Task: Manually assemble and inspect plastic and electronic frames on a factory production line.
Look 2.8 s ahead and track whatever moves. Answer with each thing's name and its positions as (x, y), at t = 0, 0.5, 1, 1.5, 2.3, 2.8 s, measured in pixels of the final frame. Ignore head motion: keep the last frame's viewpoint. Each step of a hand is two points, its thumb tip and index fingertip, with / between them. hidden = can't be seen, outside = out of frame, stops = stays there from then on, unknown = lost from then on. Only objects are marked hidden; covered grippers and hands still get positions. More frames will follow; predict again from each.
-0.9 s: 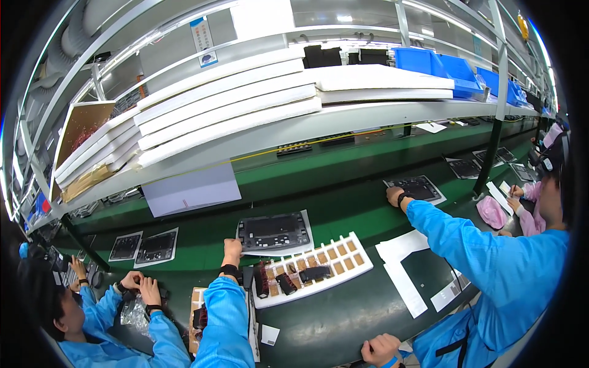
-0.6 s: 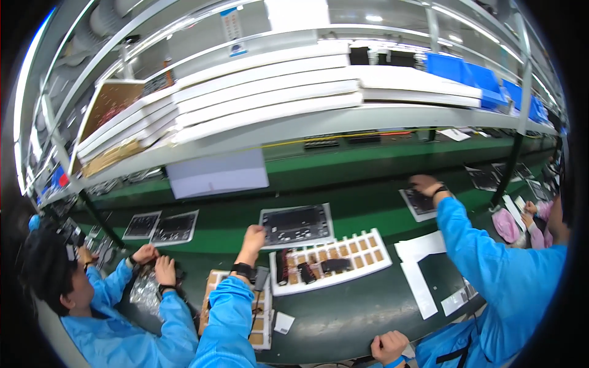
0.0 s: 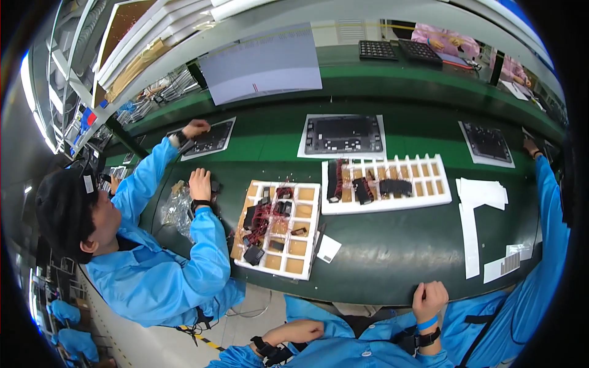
left hand: (325, 339)/(319, 340) (318, 315)/(312, 316) (321, 302)/(317, 311) (323, 304)/(319, 312) (346, 314)/(340, 312) (331, 288)/(331, 293)

